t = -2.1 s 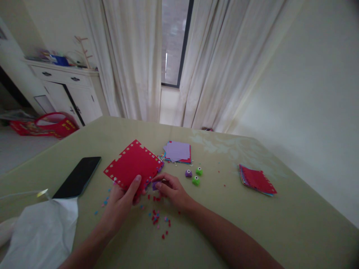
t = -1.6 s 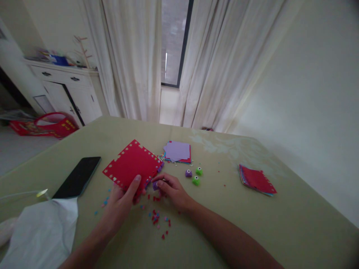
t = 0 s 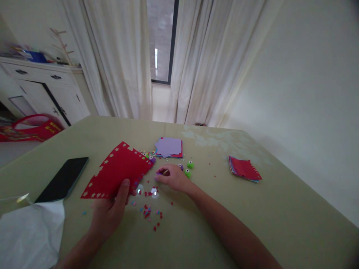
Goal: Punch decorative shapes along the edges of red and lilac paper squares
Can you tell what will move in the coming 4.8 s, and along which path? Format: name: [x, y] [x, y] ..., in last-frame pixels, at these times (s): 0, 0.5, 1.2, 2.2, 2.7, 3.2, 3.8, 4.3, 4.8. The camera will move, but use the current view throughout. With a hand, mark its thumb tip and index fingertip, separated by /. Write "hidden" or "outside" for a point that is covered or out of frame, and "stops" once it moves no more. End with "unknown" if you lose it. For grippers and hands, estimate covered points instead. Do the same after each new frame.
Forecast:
red paper square with punched edges: [118, 173] [138, 180] [144, 188] [227, 150] [245, 168] stops
lilac paper square: [170, 146] [170, 146] [170, 146] [170, 146] [170, 146] [170, 146] [170, 146] [170, 146] [164, 153]
left hand: [128, 180]/[130, 195] [140, 190]/[141, 199] [130, 181]/[123, 204] [137, 186]/[146, 191] [142, 190]/[151, 194] [158, 211]/[155, 223] [156, 209]/[147, 226] [157, 208]/[149, 223] [153, 201]/[143, 216]
right hand: [156, 177]/[156, 177] [153, 170]/[157, 172] [154, 173]/[161, 176] [235, 147]/[236, 149] [250, 156]/[258, 163] [190, 170]/[203, 180] [159, 182]/[168, 192] [161, 153]/[164, 146] unknown

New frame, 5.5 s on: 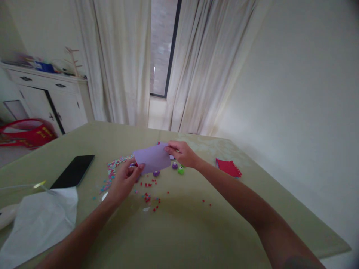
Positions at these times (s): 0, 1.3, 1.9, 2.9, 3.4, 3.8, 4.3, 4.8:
lilac paper square: [152, 158] [138, 148] [141, 150] [146, 152] [150, 156] [159, 162] [156, 157] [144, 155]
left hand: [145, 165]/[142, 163] [140, 165]/[137, 168] [141, 167]/[138, 172] [143, 166]/[140, 173] [143, 167]/[141, 170] [143, 168]/[142, 176] [147, 169]/[144, 172] [145, 168]/[143, 181]
right hand: [165, 148]/[172, 154] [150, 181]/[150, 175] [149, 181]/[149, 176] [149, 181]/[152, 176] [154, 181]/[152, 171] [153, 181]/[150, 174] [151, 179]/[151, 176] [149, 176]/[155, 177]

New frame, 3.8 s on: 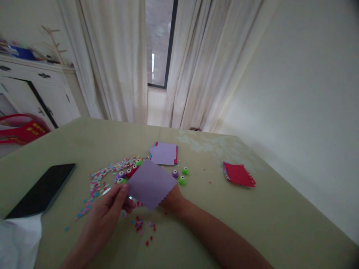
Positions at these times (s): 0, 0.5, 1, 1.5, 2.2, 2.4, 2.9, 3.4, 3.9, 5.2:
lilac paper square: [151, 184] [146, 177] [128, 176] [127, 175] [128, 176] [134, 178] [136, 180] [140, 186] [138, 185] [127, 187]
left hand: [131, 188]/[131, 195] [136, 190]/[134, 190] [134, 188]/[132, 202] [128, 188]/[124, 214] [136, 191]/[137, 202] [141, 193]/[140, 204] [144, 195]/[141, 203] [143, 197]/[141, 204] [142, 198]/[139, 204] [140, 196]/[140, 196]
right hand: [148, 192]/[145, 184] [146, 192]/[145, 188] [139, 196]/[149, 193] [146, 196]/[146, 198] [152, 192]/[145, 200] [157, 188]/[151, 201] [159, 187]/[156, 201] [158, 185]/[157, 202] [162, 180]/[157, 198] [157, 187]/[151, 203]

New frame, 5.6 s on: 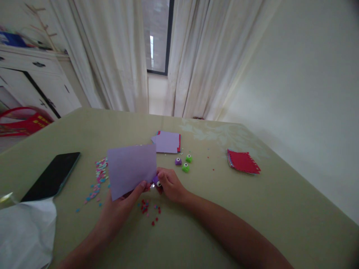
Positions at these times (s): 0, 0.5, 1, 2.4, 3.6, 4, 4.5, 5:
purple craft punch: [157, 182] [157, 182] [162, 177] [162, 179] [163, 177] [162, 177] [162, 177] [159, 180]
lilac paper square: [132, 170] [133, 167] [138, 165] [141, 165] stops
left hand: [147, 181]/[145, 182] [135, 176]/[141, 178] [137, 176]/[135, 178] [145, 179]/[146, 189] stops
right hand: [161, 172]/[156, 187] [161, 173]/[155, 184] [167, 164]/[157, 180] [165, 168]/[162, 182] [167, 166]/[160, 181] [167, 165]/[159, 181] [166, 165]/[160, 182] [162, 168]/[160, 185]

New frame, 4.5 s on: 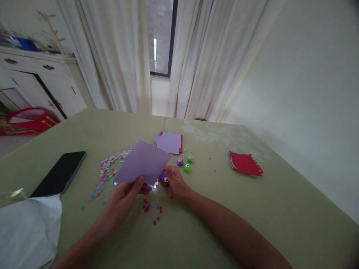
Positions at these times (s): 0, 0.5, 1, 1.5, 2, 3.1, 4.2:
purple craft punch: [164, 177] [161, 180] [159, 182] [159, 183] [158, 180] [159, 183] [150, 185]
lilac paper square: [143, 163] [143, 164] [142, 162] [141, 167] [138, 168] [135, 180] [135, 168]
left hand: [148, 177]/[149, 187] [149, 177]/[149, 186] [149, 177]/[149, 185] [154, 184]/[154, 187] [152, 184]/[153, 187] [153, 186]/[150, 193] [145, 179]/[143, 187]
right hand: [168, 165]/[162, 182] [164, 168]/[162, 185] [160, 170]/[162, 187] [160, 170]/[162, 184] [160, 168]/[163, 181] [158, 166]/[161, 186] [148, 197]/[144, 189]

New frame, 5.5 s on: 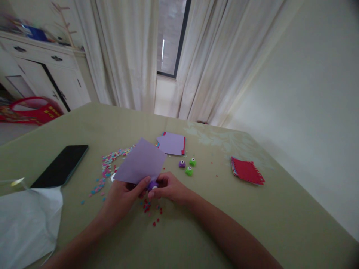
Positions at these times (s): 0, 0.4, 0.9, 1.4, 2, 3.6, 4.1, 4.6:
purple craft punch: [153, 185] [152, 185] [152, 187] [152, 187] [155, 183] [190, 171] stops
lilac paper square: [141, 163] [141, 163] [143, 164] [134, 157] [135, 159] hidden [139, 165] [148, 173]
red craft punch: hidden hidden hidden hidden hidden [123, 187] [159, 194] [169, 190]
left hand: [151, 178]/[146, 184] [150, 178]/[148, 180] [150, 179]/[147, 185] [143, 171]/[139, 189] [142, 170]/[140, 190] unknown
right hand: [148, 197]/[146, 191] [147, 196]/[144, 192] [148, 200]/[147, 192] [147, 202]/[147, 188] [148, 188]/[154, 173] [123, 196]/[125, 181] [155, 205]/[156, 198] [167, 199]/[171, 191]

